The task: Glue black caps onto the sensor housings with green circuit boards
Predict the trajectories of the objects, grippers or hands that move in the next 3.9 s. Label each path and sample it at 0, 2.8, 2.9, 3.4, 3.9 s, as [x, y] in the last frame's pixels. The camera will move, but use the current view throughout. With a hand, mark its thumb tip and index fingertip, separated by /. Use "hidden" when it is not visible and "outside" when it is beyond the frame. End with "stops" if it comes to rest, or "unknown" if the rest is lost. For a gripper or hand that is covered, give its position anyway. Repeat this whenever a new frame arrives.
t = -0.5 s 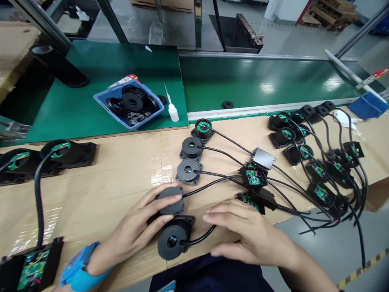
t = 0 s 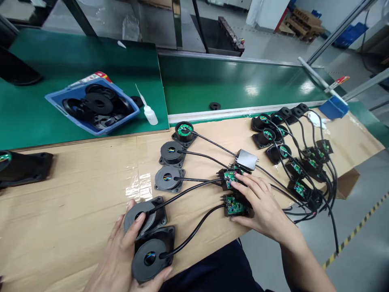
black sensor housing with cap and cable: [152, 255] [111, 234] [110, 230] [145, 178] [148, 175]
black sensor housing with cap and cable: [145, 217] [124, 198] [122, 195] [156, 152] [161, 150]
left hand: [163, 255]/[144, 214] [116, 239]/[123, 215] [116, 234]/[120, 210] [155, 191]/[157, 159] [143, 163]/[139, 124]
right hand: [233, 213]/[233, 183] [223, 235]/[220, 233] [225, 237]/[219, 239] [245, 190]/[246, 190] [280, 168]/[280, 165]

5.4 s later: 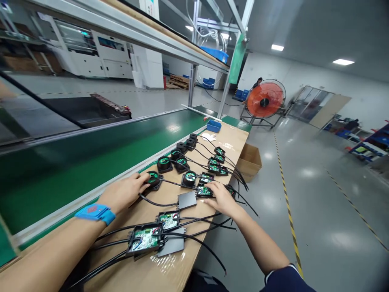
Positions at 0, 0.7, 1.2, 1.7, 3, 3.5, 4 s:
black sensor housing with cap and cable: outside outside outside [64, 252] [72, 243] stops
black sensor housing with cap and cable: outside outside [40, 258] [76, 219] [80, 214] stops
black sensor housing with cap and cable: outside outside [82, 271] [107, 233] [109, 230] stops
black sensor housing with cap and cable: [61, 266] [61, 266] [89, 234] [113, 206] stops
open sensor housing with green circuit board: [153, 180] [133, 188] stops
left hand: [149, 180]/[149, 182] outside unknown
right hand: [205, 199]/[203, 186] [187, 281]/[186, 229] [184, 239]/[188, 219] outside/[177, 288] unknown

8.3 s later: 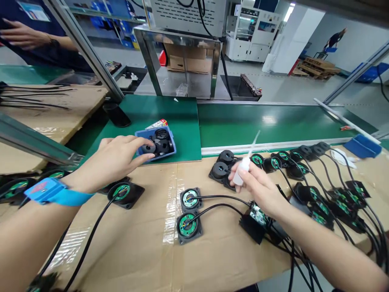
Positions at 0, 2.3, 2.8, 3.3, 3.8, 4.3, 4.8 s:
open sensor housing with green circuit board: [188, 226] [188, 226] [188, 226] [186, 232] [189, 267] [192, 280] [192, 281]
white glue bottle: [241, 170] hidden [231, 236] [243, 228] [250, 242] [238, 257] [234, 259]
black notched ring cap: hidden [147, 216] [150, 227] [154, 238] stops
black notched ring cap: [149, 148] hidden [152, 219] stops
left hand: [152, 150]/[152, 144] [149, 226]/[162, 213] [180, 250]/[167, 221] [194, 240]/[186, 219] [190, 270]/[186, 254] [192, 283]/[197, 260] [193, 284]/[197, 263]

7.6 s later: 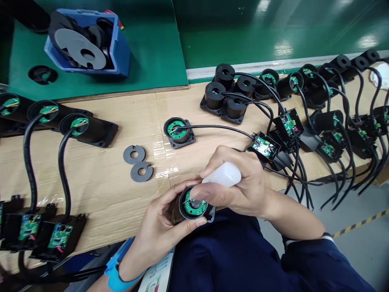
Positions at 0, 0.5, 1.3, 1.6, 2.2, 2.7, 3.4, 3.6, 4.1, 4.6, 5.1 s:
open sensor housing with green circuit board: [194, 204] [194, 202] [190, 192] stops
open sensor housing with green circuit board: [178, 131] [178, 131] [172, 141] [165, 156] [167, 162] [168, 164] [169, 167] stops
white glue bottle: [222, 177] [232, 164] [220, 95] [206, 105] [213, 125] [212, 137] [217, 123] [216, 125] [216, 130] [225, 125] [222, 134]
left hand: [207, 216]/[200, 182] [202, 214]/[196, 181] [178, 148]/[171, 133] [170, 162]/[169, 138] [172, 168]/[172, 143] [175, 169]/[174, 143] [172, 171]/[175, 146] stops
right hand: [180, 202]/[211, 187] [203, 167]/[222, 174] [227, 84]/[227, 119] [200, 106]/[212, 128] [180, 135]/[209, 144] [169, 153]/[206, 150] [176, 136]/[209, 140] [172, 137]/[207, 142] [170, 143]/[208, 144] [196, 138]/[217, 150] [188, 150]/[212, 151]

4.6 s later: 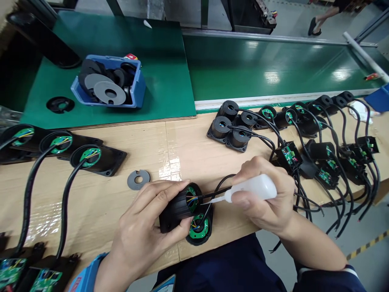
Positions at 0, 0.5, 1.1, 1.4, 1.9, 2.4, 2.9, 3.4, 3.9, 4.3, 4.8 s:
open sensor housing with green circuit board: [184, 204] [184, 203] [187, 192] [187, 193] [188, 192] [188, 193] [188, 186] [188, 182] stops
white glue bottle: [253, 189] [248, 191] [222, 165] [220, 165] [224, 161] [222, 162] [236, 155] [200, 110] [174, 98] stops
black notched ring cap: hidden hidden [163, 187] [163, 187] [163, 187] [163, 187] [140, 202] [122, 213] [81, 241] [166, 249] [168, 253]
left hand: [184, 206]/[189, 183] [184, 205]/[190, 185] [191, 202]/[184, 175] [192, 203]/[184, 175] [192, 204]/[185, 176] [192, 203]/[184, 176] [194, 196]/[186, 171] [143, 211]/[148, 199] [134, 221]/[136, 223] [200, 246]/[172, 245] [198, 238]/[175, 248]
right hand: [228, 198]/[237, 197] [216, 204]/[232, 196] [195, 165]/[219, 176] [194, 164]/[216, 174] [200, 158]/[220, 171] [195, 161]/[217, 170] [223, 144]/[228, 160] [193, 115]/[196, 104] [173, 104]/[171, 89] [213, 210]/[206, 203] [215, 221]/[216, 218]

